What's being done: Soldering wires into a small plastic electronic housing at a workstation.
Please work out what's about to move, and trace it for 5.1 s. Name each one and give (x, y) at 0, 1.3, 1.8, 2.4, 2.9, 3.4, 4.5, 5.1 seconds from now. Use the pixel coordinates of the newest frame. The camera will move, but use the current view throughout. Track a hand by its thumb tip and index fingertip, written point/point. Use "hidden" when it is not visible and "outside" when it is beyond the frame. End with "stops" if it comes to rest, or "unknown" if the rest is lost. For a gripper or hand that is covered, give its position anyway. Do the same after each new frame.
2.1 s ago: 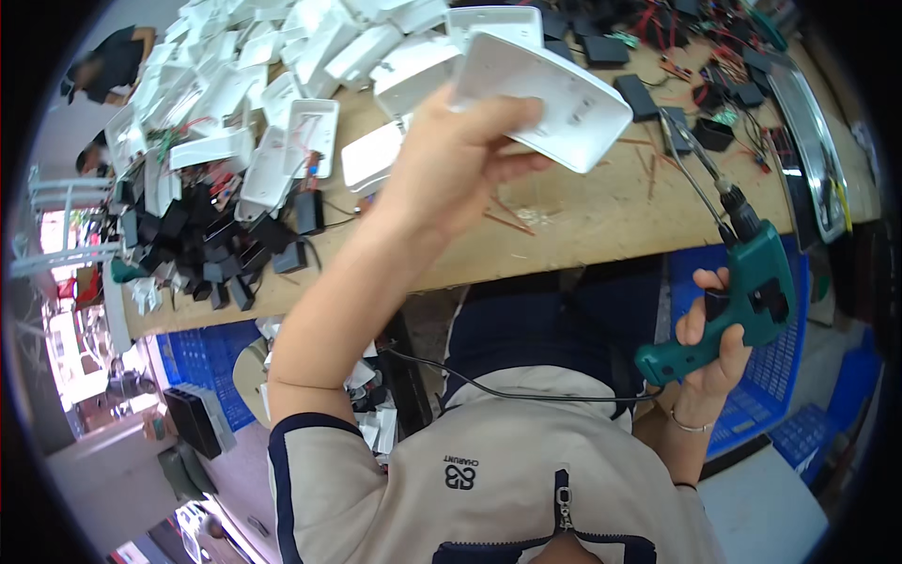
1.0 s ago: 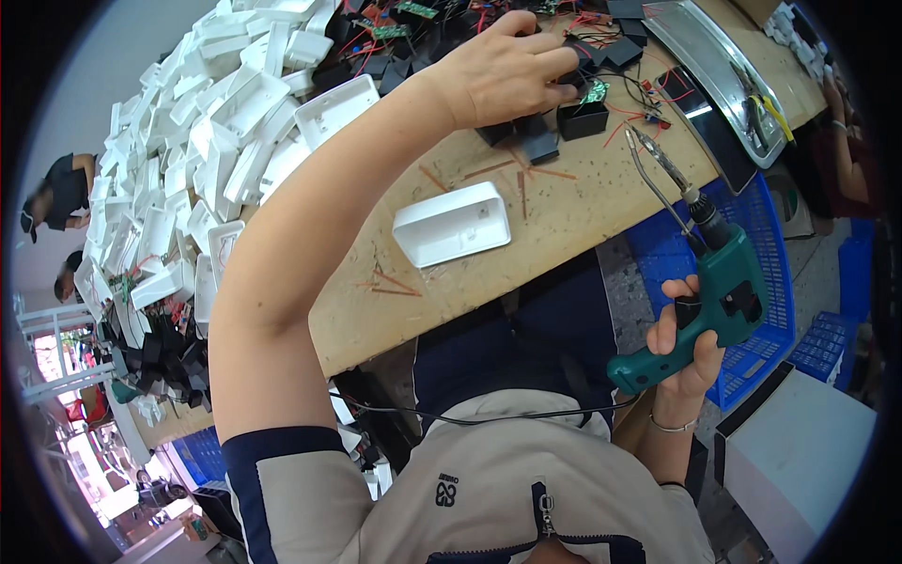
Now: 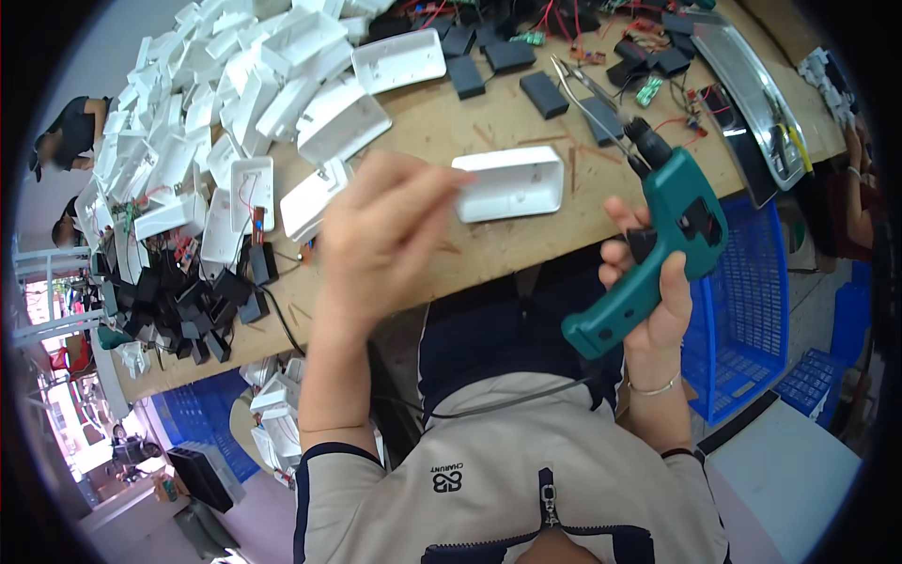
green soldering gun: (681, 219) (648, 218) (684, 224) (668, 352) (656, 327) (654, 316) stops
left hand: (443, 196)/(455, 176) (502, 241)/(509, 233) (514, 225)/(515, 217) (515, 188)/(514, 184) (531, 167)/(527, 168) (527, 165)/(523, 167) (543, 177)/(533, 176) (521, 179)/(513, 181)
right hand: (684, 256)/(639, 204) (650, 258)/(592, 207) (669, 259)/(637, 202) (623, 390)/(637, 332) (611, 366)/(632, 308) (604, 359)/(632, 297) stops

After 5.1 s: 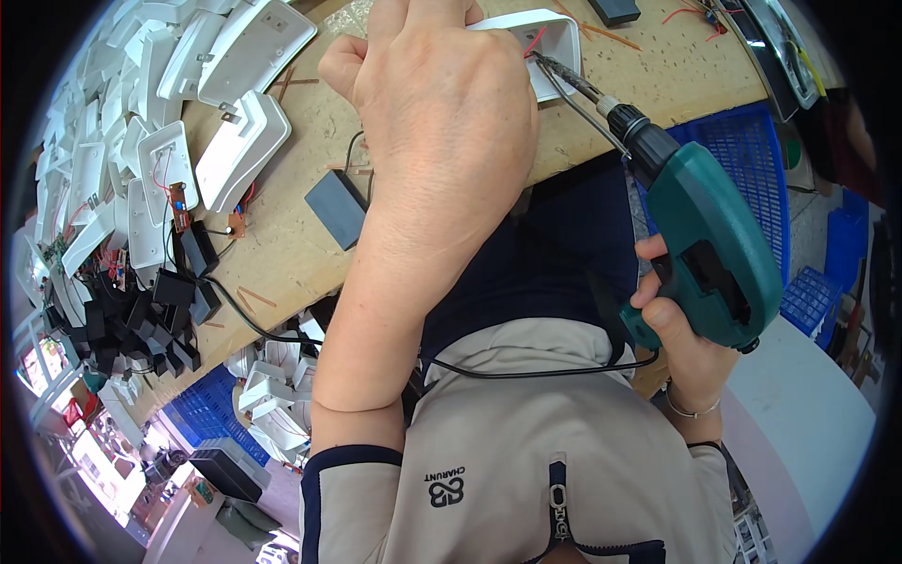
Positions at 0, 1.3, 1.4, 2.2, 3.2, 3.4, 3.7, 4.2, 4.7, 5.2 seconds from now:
green soldering gun: (713, 240) (764, 270) (765, 268) (748, 263) (725, 222) (725, 220) (724, 218) (722, 219) (721, 222) (726, 230)
left hand: (513, 59)/(502, 62) (515, 75)/(508, 58) (509, 88)/(514, 67) (508, 81)/(517, 70) (523, 53)/(508, 54) (528, 56)/(513, 59) (521, 57)/(510, 62) stops
right hand: (648, 302)/(674, 223) (721, 332)/(730, 223) (721, 330)/(730, 222) (706, 324)/(720, 220) (683, 285)/(686, 194) (682, 283)/(685, 195) (679, 283)/(683, 193) (668, 279)/(685, 201) (666, 279)/(684, 197) (667, 288)/(681, 202)

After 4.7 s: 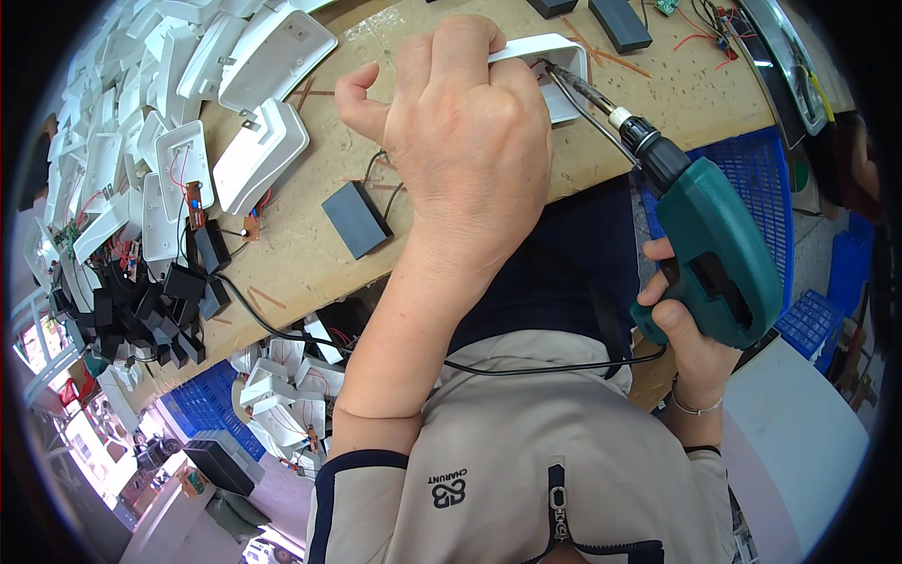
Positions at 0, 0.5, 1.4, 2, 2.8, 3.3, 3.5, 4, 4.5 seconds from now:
green soldering gun: (716, 250) (720, 257) (739, 296) (762, 275) (760, 227) (757, 226) (754, 228) (755, 216) (764, 228)
white plastic housing: hidden hidden hidden hidden (155, 83) (155, 83) (155, 83) (155, 67) (526, 116)
left hand: (534, 77)/(524, 79) (534, 78)/(522, 84) (537, 81)/(526, 86) (509, 147)/(469, 51) unknown
right hand: (659, 303)/(682, 224) (659, 311)/(679, 229) (681, 349)/(693, 259) (718, 330)/(726, 234) (732, 274)/(716, 199) (731, 282)/(715, 197) (731, 283)/(713, 201) (734, 270)/(714, 194) (745, 289)/(723, 203)

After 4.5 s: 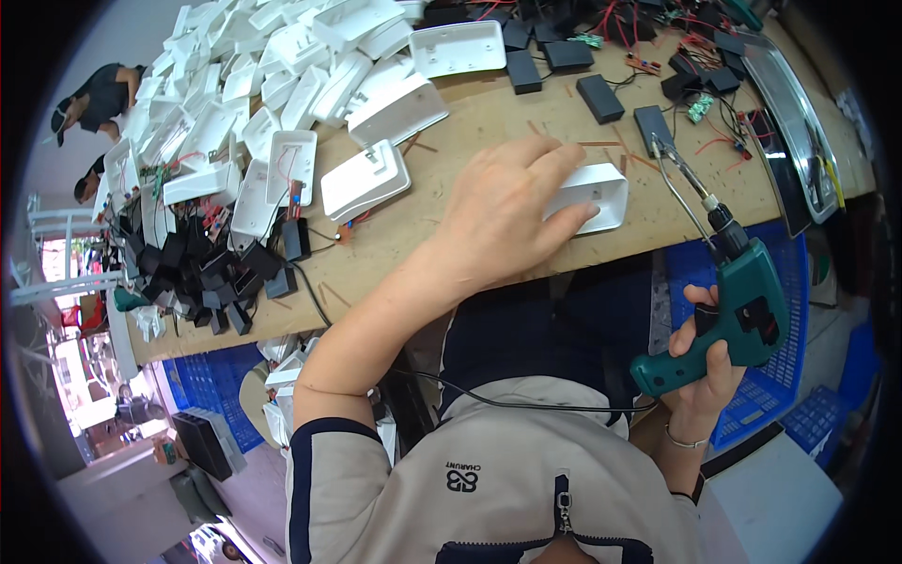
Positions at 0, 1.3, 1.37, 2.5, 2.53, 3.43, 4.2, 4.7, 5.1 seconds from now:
green soldering gun: (748, 300) (751, 289) (751, 287) (698, 213) (702, 216) (736, 357) (689, 364) (688, 356) (690, 351)
black battery with wired circuit board: (600, 99) hidden hidden (447, 248) (446, 247) (444, 248) (449, 245) stops
left hand: (576, 200)/(578, 160) (445, 241)/(451, 201) (468, 228)/(462, 189) (569, 241)/(579, 229) (568, 240)/(578, 227) (566, 229)/(571, 222) (574, 203)/(574, 199) (584, 209)/(584, 204) unknown
right hand: (725, 347)/(719, 281) (731, 337)/(716, 263) (729, 338)/(713, 262) (690, 246)/(659, 194) (693, 250)/(663, 196) (686, 397)/(706, 317) (637, 398)/(662, 338) (634, 388)/(655, 339) (632, 383)/(656, 341)

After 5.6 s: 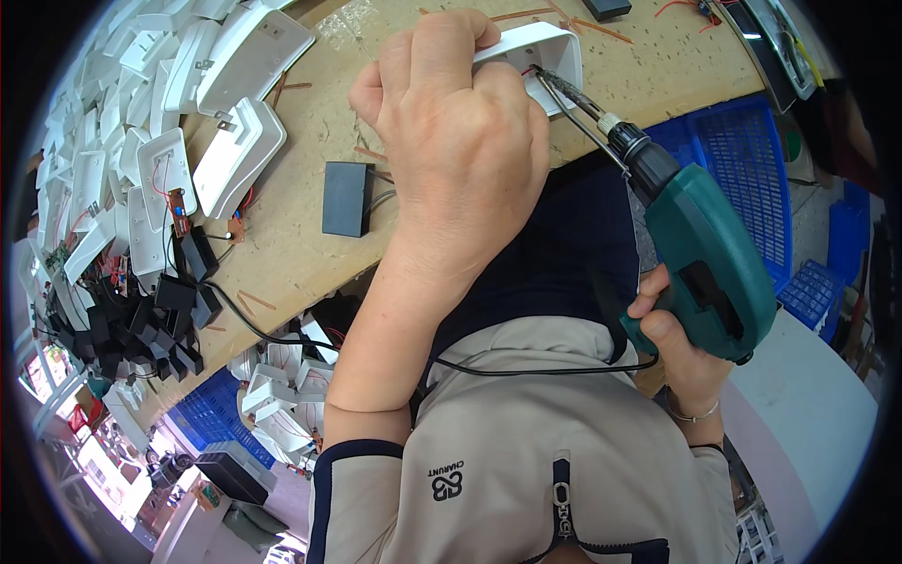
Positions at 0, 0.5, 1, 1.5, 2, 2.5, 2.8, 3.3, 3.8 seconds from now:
green soldering gun: (709, 257) (711, 258) (711, 259) (717, 263) (743, 297) (749, 297) (751, 293) (751, 292) (735, 282)
white plastic housing: (513, 72) (508, 73) (510, 73) (509, 73) (508, 74) (499, 84) (497, 79) (497, 79) (506, 74)
left hand: (525, 93)/(523, 87) (536, 43)/(527, 41) (544, 59)/(532, 63) unknown
right hand: (643, 322)/(658, 263) (654, 321)/(675, 233) (650, 325)/(674, 230) (658, 328)/(678, 233) (694, 359)/(695, 255) (698, 360)/(699, 254) (699, 356)/(700, 250) (701, 350)/(703, 249) (688, 342)/(686, 250)

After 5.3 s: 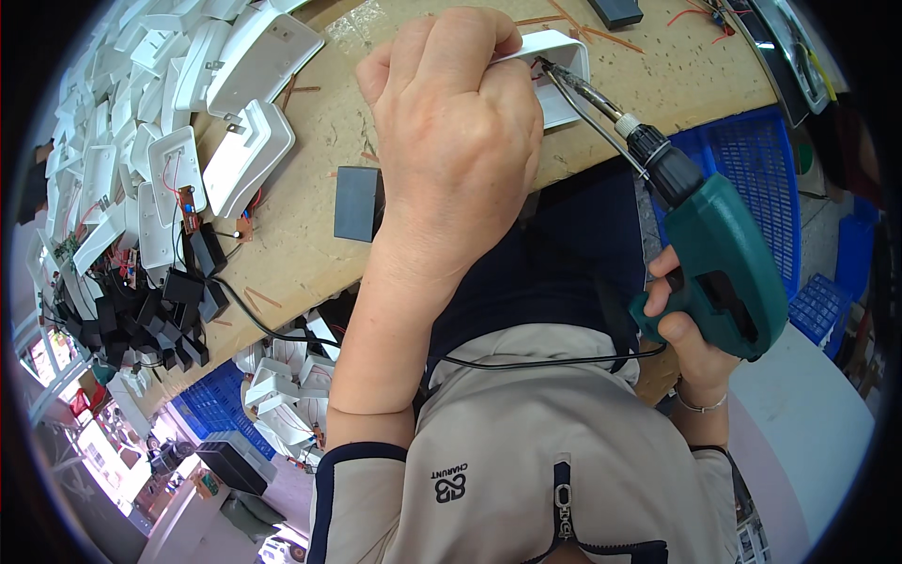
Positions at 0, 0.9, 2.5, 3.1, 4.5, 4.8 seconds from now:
green soldering gun: (723, 262) (724, 264) (723, 260) (726, 277) (810, 106) hidden
white plastic housing: (519, 80) (522, 81) (517, 84) (519, 81) hidden (461, 64)
left hand: (509, 79)/(529, 69) (511, 71)/(527, 72) (552, 35)/(559, 50) (556, 40)/(557, 52) (386, 76)/(382, 44) (301, 100)/(319, 21)
right hand: (663, 326)/(678, 237) (658, 320)/(684, 235) (649, 316)/(676, 264) (657, 335)/(681, 248) (747, 289)/(764, 167) unknown

